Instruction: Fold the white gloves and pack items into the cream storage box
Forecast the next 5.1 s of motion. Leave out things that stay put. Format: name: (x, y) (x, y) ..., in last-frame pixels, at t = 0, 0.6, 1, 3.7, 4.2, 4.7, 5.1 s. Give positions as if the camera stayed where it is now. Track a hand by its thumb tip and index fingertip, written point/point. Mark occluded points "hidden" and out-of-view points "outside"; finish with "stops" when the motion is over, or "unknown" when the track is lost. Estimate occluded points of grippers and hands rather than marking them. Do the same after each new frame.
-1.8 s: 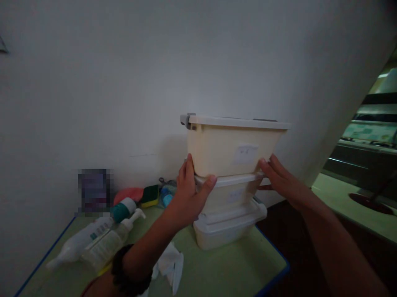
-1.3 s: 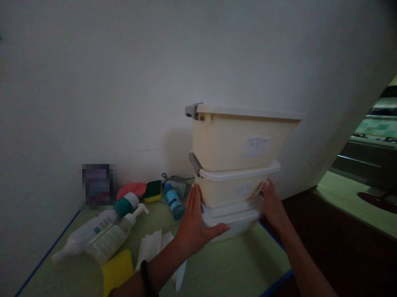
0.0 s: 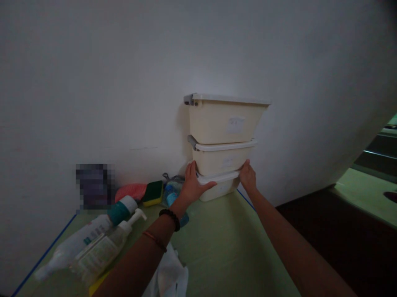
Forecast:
large cream lidded storage box: (225, 119) (224, 120) (223, 123) (149, 201) (158, 206) (163, 210) (169, 210)
left hand: (215, 183)/(195, 162) (211, 184)/(192, 158) (202, 147)/(185, 132) unknown

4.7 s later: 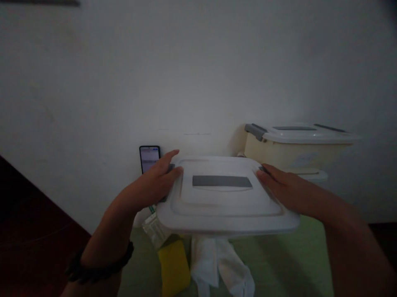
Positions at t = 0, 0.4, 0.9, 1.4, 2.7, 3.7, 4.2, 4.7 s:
large cream lidded storage box: (225, 196) (228, 198) (233, 196) (233, 196) (232, 197) (231, 195) (216, 178) (205, 178)
left hand: (184, 165)/(178, 151) (185, 174)/(184, 164) (190, 170)/(186, 159) (187, 177)/(186, 161) (181, 187)/(186, 164) (174, 184)/(184, 161) (162, 152)/(164, 141) (151, 147)/(158, 138)
right hand: (256, 171)/(252, 173) (257, 168)/(252, 171) (262, 166)/(257, 164) (262, 166)/(258, 162) (260, 167)/(253, 162) (262, 165)/(259, 161) (259, 156)/(247, 154) (250, 159)/(242, 156)

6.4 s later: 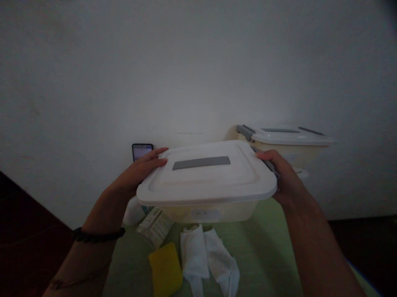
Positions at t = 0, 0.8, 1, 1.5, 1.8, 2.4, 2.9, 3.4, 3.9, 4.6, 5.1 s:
large cream lidded storage box: (206, 180) (196, 175) (196, 170) (199, 178) (196, 190) (206, 199) (204, 199) (198, 202) (197, 204) (199, 207) (203, 209)
left hand: (169, 160)/(169, 150) (152, 149)/(157, 138) (149, 144)/(151, 131) (153, 143)/(152, 131) (159, 145)/(157, 134) (170, 150)/(168, 144) (170, 148)/(167, 142) (171, 149)/(168, 144) (172, 152)/(171, 148) (170, 156)/(172, 155) (165, 153)/(169, 154)
right hand: (253, 156)/(250, 162) (254, 156)/(241, 159) (248, 155)/(244, 145) (265, 150)/(258, 138) (224, 173)/(217, 168) (214, 170)/(217, 182) (213, 170)/(222, 186) (207, 183)/(219, 193) (210, 197)/(217, 192) (206, 190)/(214, 189) (200, 188)/(219, 190)

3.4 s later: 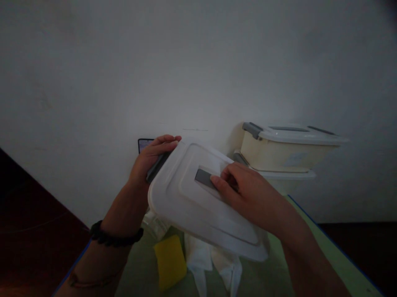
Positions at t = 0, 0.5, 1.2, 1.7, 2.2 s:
left hand: (178, 145)/(175, 140) (179, 148)/(178, 144) (176, 152)/(178, 151) (171, 148)/(175, 150) (175, 137)/(182, 139)
right hand: (214, 180)/(225, 190) (216, 193)/(223, 189) (212, 186)/(219, 186) (206, 185)/(225, 187) (211, 182)/(235, 181)

